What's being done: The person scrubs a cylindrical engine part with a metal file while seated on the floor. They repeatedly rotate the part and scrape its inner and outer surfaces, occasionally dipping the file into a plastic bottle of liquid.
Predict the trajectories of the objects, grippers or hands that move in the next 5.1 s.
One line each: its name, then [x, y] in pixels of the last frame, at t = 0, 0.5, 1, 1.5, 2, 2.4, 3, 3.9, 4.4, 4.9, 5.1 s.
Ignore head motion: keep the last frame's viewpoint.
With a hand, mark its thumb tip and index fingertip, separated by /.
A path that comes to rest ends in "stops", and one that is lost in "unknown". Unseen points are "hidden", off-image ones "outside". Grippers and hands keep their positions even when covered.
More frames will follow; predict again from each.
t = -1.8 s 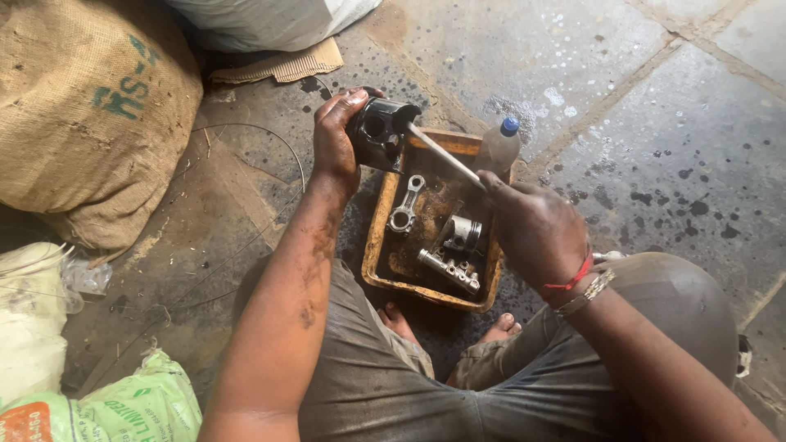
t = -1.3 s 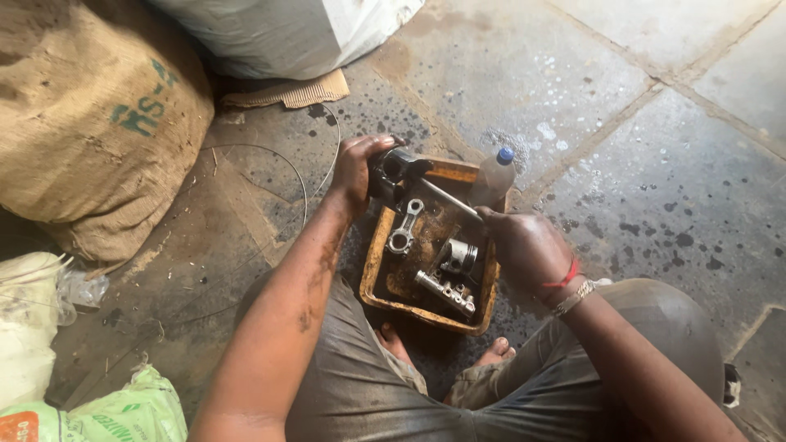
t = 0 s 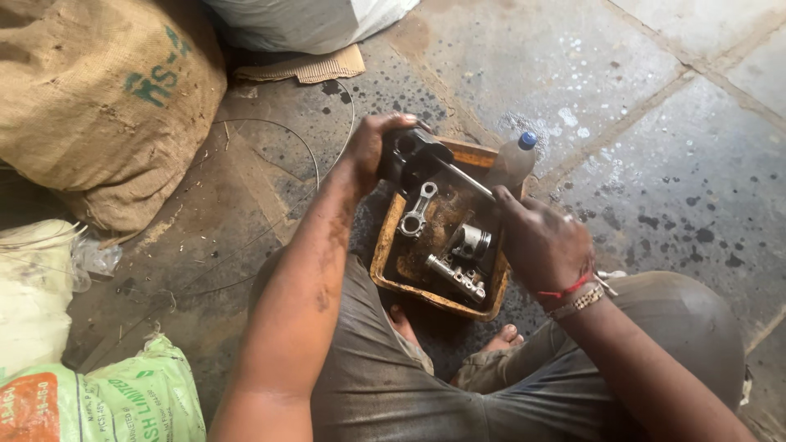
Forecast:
black engine piston: [413, 158] [416, 168] [418, 159] [419, 169] [376, 106] [375, 98] [366, 88] [364, 82] [362, 92] [414, 137] [431, 148]
long flat-tip screwdriver: [491, 196] [479, 203] [493, 194] [480, 200] [482, 200] [470, 203] [452, 197] [469, 214] [461, 216] [523, 182] [516, 182]
left hand: [405, 114]/[413, 128] [418, 129]/[428, 137] [414, 115]/[424, 136] [412, 126]/[434, 139] [335, 83]/[383, 78] [313, 98]/[364, 73] [286, 106]/[330, 72] [283, 105]/[346, 67] [282, 99]/[359, 63] [394, 118]/[418, 103] [421, 135]/[442, 110]
right hand: [505, 212]/[498, 197] [496, 220]/[477, 198] [506, 208]/[504, 198] [496, 204]/[484, 188] [492, 214]/[478, 201] [478, 219]/[460, 206] [479, 225]/[454, 184] [479, 221]/[464, 222] [464, 222]/[456, 237] [530, 189]/[529, 186] [526, 194]/[523, 185]

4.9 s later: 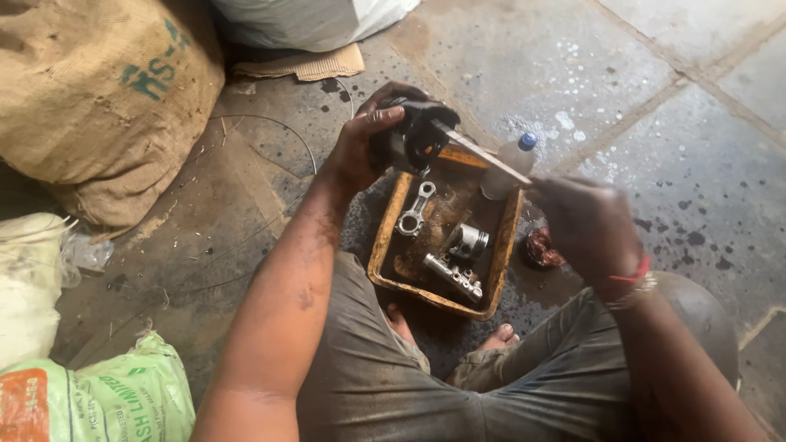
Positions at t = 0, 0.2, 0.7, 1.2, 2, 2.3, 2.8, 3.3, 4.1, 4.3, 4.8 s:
black engine piston: [418, 134] [434, 145] [435, 145] [424, 180] [433, 162] [436, 198] [438, 166] [436, 168] [467, 146] [455, 150] [457, 172]
long flat-tip screwdriver: [524, 180] [517, 181] [474, 217] [484, 234] [468, 236] [498, 227] [475, 230] [499, 216] [498, 223] [521, 187] [523, 199]
left hand: [399, 114]/[422, 100] [425, 132]/[446, 108] [416, 124]/[447, 110] [424, 166]/[450, 156] [401, 125]/[448, 117] [450, 197]/[464, 182] [413, 138]/[456, 134] [433, 159]/[455, 139] [458, 137]/[466, 107] [423, 119]/[453, 114] [462, 168]/[462, 153]
right hand: [532, 187]/[531, 185] [527, 193]/[524, 184] [472, 219]/[467, 232] [484, 240]/[486, 246] [475, 244]/[470, 263] [508, 231]/[494, 238] [476, 238]/[472, 249] [494, 219]/[491, 220] [496, 212]/[497, 229] [513, 196]/[511, 203] [527, 208]/[534, 221]

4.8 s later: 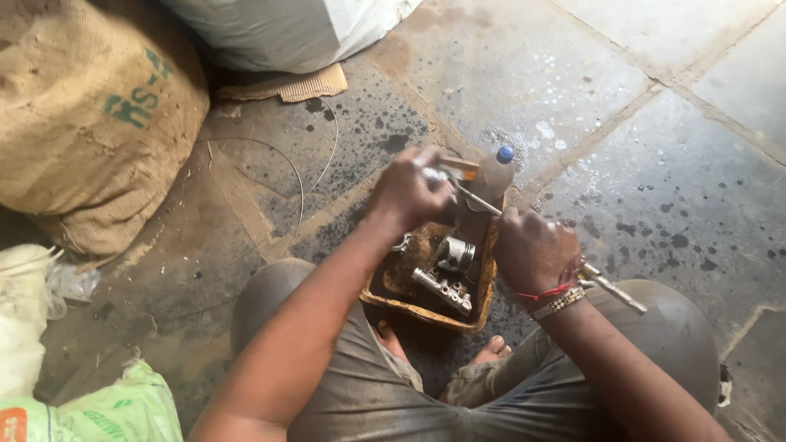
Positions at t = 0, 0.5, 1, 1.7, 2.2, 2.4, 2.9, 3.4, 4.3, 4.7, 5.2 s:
black engine piston: [436, 190] [434, 170] [414, 153] [420, 155] [419, 152] [418, 153] [423, 154] [376, 119] [354, 110] [330, 138] [362, 119]
long flat-tip screwdriver: [501, 214] [456, 238] [492, 200] [494, 207] [497, 198] [499, 198] [509, 188] [428, 217] [363, 265] [443, 231] [419, 205]
left hand: [440, 186]/[440, 171] [402, 155]/[417, 132] [381, 140]/[400, 121] [406, 153]/[413, 119] [404, 160]/[411, 124] [402, 164]/[409, 122] [391, 134]/[429, 136] [314, 130]/[378, 105] [278, 121]/[350, 92] [259, 127]/[321, 98] [293, 93]/[346, 78]
right hand: [506, 223]/[513, 235] [482, 215]/[482, 237] [512, 209]/[498, 222] [503, 219]/[507, 240] [497, 208]/[501, 235] [495, 209]/[503, 237] [503, 202]/[490, 218] [463, 228]/[458, 211] [441, 235]/[436, 244] [479, 227]/[486, 222] [437, 254]/[435, 249]

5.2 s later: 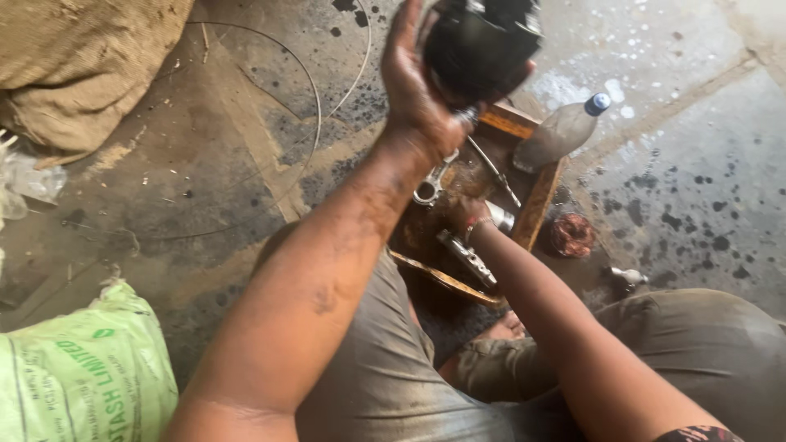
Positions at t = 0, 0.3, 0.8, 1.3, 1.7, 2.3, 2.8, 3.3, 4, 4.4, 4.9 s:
black engine piston: [479, 49] [491, 47] [499, 46] [494, 51] [505, 57] [502, 70] [505, 65] [502, 69] [516, 90] [521, 109] [504, 87]
flat metal file: hidden hidden hidden hidden hidden hidden [457, 194] [637, 126] [595, 129] [565, 137] [584, 144]
left hand: outside [421, 1]/outside [434, 3]/outside [440, 5]/[502, 6] [453, 13]/[514, 16] [448, 10]/[512, 22] [444, 26]/[492, 28] [459, 25]/[505, 28] [472, 49]/[517, 60] [507, 63]/[533, 71] [478, 46]/[509, 62]
right hand: [457, 217]/[455, 212] [461, 228]/[465, 226] [468, 212]/[471, 190] [480, 206]/[478, 205] [477, 206]/[475, 200] [498, 212]/[477, 201] [478, 193]/[479, 186] [662, 172]/[657, 176] [618, 178]/[622, 163] [577, 175]/[594, 158] [609, 189]/[613, 166]

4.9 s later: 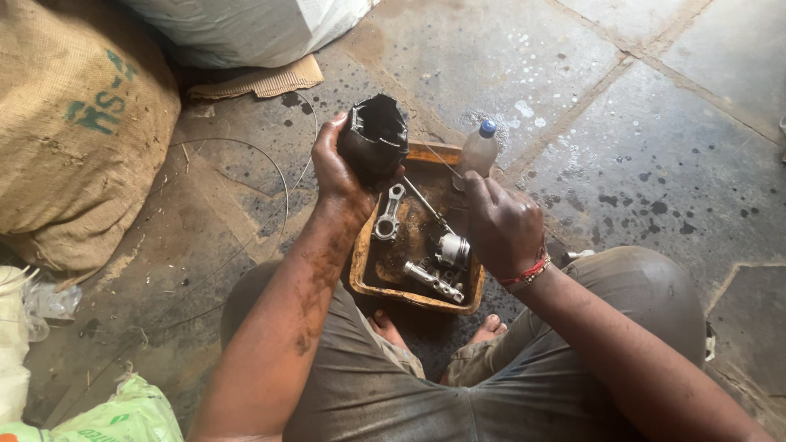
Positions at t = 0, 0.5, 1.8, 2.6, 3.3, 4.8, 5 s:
black engine piston: [373, 138] [376, 137] [406, 155] [402, 157] [389, 150] [404, 175] [412, 179]
flat metal file: [445, 165] [430, 157] [446, 151] [444, 151] [439, 151] [458, 172] [456, 179]
left hand: [338, 115]/[376, 118] [345, 117]/[376, 119] [378, 125]/[413, 132] [375, 130]/[410, 138] [363, 122]/[393, 130] [395, 138]/[408, 146] [400, 133]/[409, 150]
right hand: [476, 194]/[471, 176] [453, 191]/[458, 175] [484, 185]/[482, 174] [479, 182]/[477, 169] [474, 184]/[474, 177] [497, 183]/[489, 181] [498, 174]/[492, 176]

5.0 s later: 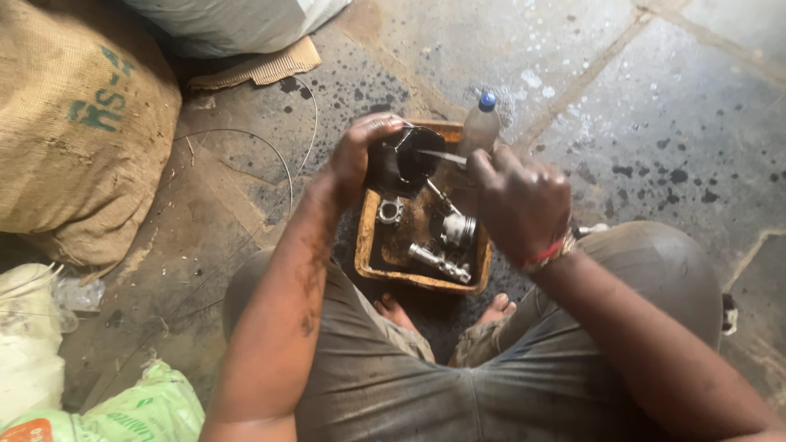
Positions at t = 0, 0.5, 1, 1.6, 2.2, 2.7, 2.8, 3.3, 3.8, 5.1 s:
black engine piston: [403, 160] [394, 162] [373, 163] [373, 144] [397, 159] [371, 135] [378, 136] [406, 142] [411, 136] [398, 128]
flat metal file: [448, 157] [446, 154] [521, 87] [455, 149] [444, 177] [433, 167] [425, 167] [422, 179] [434, 165] [434, 167]
left hand: [387, 111]/[399, 129] [382, 120]/[397, 136] [346, 124]/[393, 118] [345, 124]/[379, 96] [389, 145]/[403, 121] [356, 123]/[367, 88] [365, 123]/[376, 90] [402, 131]/[405, 97] [411, 124]/[414, 97] [384, 114]/[372, 97]
right hand: [492, 148]/[487, 151] [483, 153]/[479, 162] [509, 159]/[497, 157] [478, 180]/[478, 174] [458, 206]/[460, 182] [458, 195]/[462, 192] [456, 195]/[452, 185] [425, 201]/[424, 194] [438, 197]/[433, 205] [457, 182]/[439, 205]

